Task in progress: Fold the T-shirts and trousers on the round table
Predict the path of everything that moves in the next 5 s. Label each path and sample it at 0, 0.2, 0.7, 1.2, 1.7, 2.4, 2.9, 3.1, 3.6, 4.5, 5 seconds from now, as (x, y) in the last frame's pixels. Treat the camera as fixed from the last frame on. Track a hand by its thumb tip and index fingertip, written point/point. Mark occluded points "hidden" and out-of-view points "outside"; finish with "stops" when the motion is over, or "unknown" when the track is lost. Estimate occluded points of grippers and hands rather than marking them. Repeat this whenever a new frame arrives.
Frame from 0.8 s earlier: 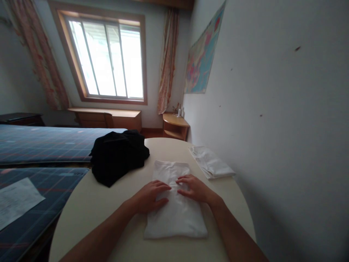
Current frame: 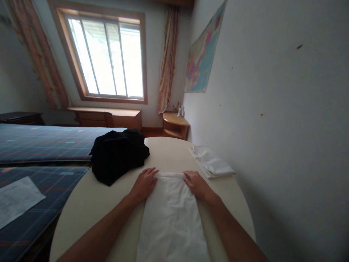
white T-shirt: (171, 211) (172, 211) (172, 204) (173, 198) (172, 211) (172, 210) (166, 212) (169, 217) (179, 215) (207, 153) (209, 161)
left hand: (155, 178)/(159, 171) (154, 178)/(157, 169) (154, 166)/(157, 165) (157, 177)/(158, 172) (148, 222)/(153, 216) (168, 198)/(170, 182) (156, 191)/(158, 182) (154, 189)/(159, 183) (160, 184)/(160, 178) (163, 198)/(165, 187) (163, 198)/(165, 187)
right hand: (185, 179)/(182, 173) (186, 178)/(184, 173) (186, 167)/(186, 165) (193, 175)/(193, 171) (203, 220)/(200, 213) (174, 199)/(172, 184) (168, 214)/(171, 194) (172, 190)/(174, 186) (176, 191)/(176, 188) (205, 140)/(207, 139) (203, 155)/(207, 152)

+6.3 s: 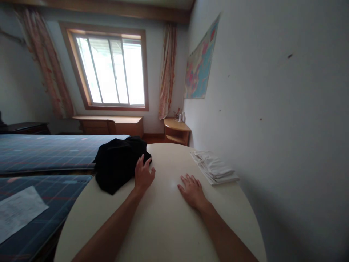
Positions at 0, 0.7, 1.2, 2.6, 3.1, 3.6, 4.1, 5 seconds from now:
black T-shirt with pink lettering: (127, 155) (127, 155) (128, 153) (155, 189) (164, 191) (168, 210) (165, 191) (162, 191)
left hand: (152, 168)/(151, 159) (130, 158)/(127, 153) (144, 151)/(145, 141) (159, 177)/(168, 165) (171, 188)/(166, 175) (171, 197)/(174, 199) (160, 166)/(152, 161) (153, 162)/(146, 157)
right hand: (179, 186)/(181, 177) (179, 186)/(181, 177) (179, 186)/(181, 178) (174, 189)/(172, 179) (198, 168)/(198, 166) (203, 167)/(201, 165) (180, 187)/(187, 171) (190, 180)/(196, 168)

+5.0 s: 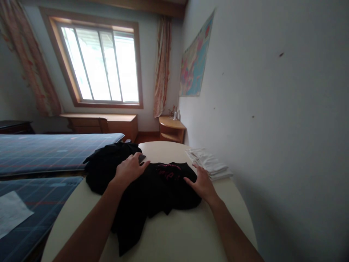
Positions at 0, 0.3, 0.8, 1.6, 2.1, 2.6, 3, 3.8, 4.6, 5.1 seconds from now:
black T-shirt with pink lettering: (158, 189) (160, 189) (154, 185) (160, 190) (160, 191) (166, 180) (165, 180) (165, 176) (165, 174) (166, 173)
left hand: (148, 160)/(141, 155) (151, 190)/(158, 168) (137, 156)/(137, 147) (131, 174)/(126, 174) (133, 176)/(132, 171) (133, 166)/(131, 159) (137, 177)/(139, 163) (143, 175)/(139, 179) (143, 172)/(140, 174) (151, 181)/(152, 175)
right hand: (186, 177)/(192, 165) (180, 200)/(180, 177) (193, 174)/(191, 168) (200, 171)/(198, 169) (184, 177)/(188, 168) (210, 163)/(210, 159) (193, 178)/(196, 165) (187, 173)/(186, 171) (180, 185)/(180, 180) (190, 172)/(188, 168)

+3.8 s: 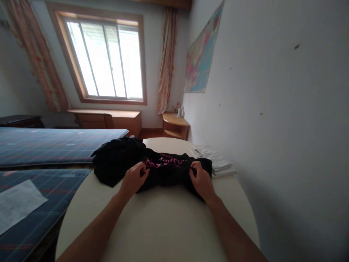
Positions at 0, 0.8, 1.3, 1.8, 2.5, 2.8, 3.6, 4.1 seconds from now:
left hand: (148, 169)/(144, 173) (148, 166)/(145, 168) (156, 175)/(157, 169) (158, 176)/(161, 173) (161, 176)/(160, 175) (155, 184)/(153, 182) (156, 176)/(154, 179) (160, 172)/(158, 175)
right hand: (191, 169)/(190, 167) (184, 180)/(183, 175) (194, 168)/(192, 164) (193, 167)/(189, 166) (206, 161)/(204, 159) (214, 161)/(211, 160) (214, 165)/(212, 158) (163, 191)/(163, 188)

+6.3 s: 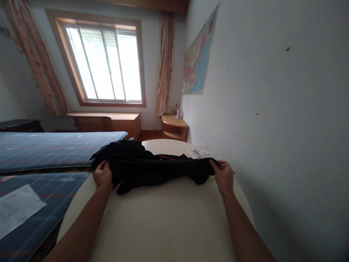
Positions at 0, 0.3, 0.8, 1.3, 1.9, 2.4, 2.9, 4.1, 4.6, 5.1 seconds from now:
black T-shirt with pink lettering: (162, 170) (164, 170) (170, 184) (170, 187) (170, 188) (168, 194) (168, 200) (167, 213) (164, 206) (162, 203)
left hand: (109, 161)/(107, 160) (110, 159)/(109, 158) (129, 169)/(126, 182) (151, 188)/(148, 187) (151, 204)/(155, 199) (153, 217)/(151, 218) (171, 231)/(184, 209) (149, 247)/(160, 214) (152, 171)/(149, 161) (111, 145)/(111, 140)
right hand: (210, 160)/(215, 162) (219, 158)/(218, 158) (257, 169)/(237, 169) (191, 174)/(192, 180) (185, 193)/(182, 190) (186, 202)/(190, 207) (208, 214)/(208, 213) outside/(195, 234) (193, 167)/(192, 164) (199, 149)/(198, 150)

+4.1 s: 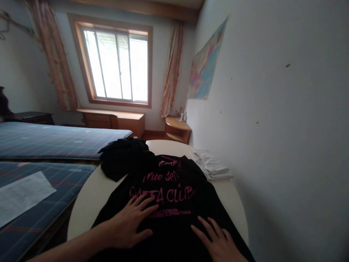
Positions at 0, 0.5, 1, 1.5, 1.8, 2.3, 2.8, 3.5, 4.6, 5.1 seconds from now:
black T-shirt with pink lettering: (166, 207) (163, 201) (162, 198) (162, 198) (163, 198) (163, 190) (163, 197) stops
left hand: (149, 233)/(159, 206) (154, 168)/(152, 159) (119, 141)/(119, 137) (144, 151)/(148, 145) (156, 159)/(158, 154) (146, 137)/(146, 137) (149, 150)/(148, 151) (149, 163)/(153, 164) (158, 175)/(164, 174) (156, 178)/(163, 175)
right hand: outside/(190, 229) (193, 168)/(192, 165) (200, 152)/(198, 153) (198, 162)/(204, 163) (201, 174)/(196, 170) (208, 138)/(208, 138) unknown

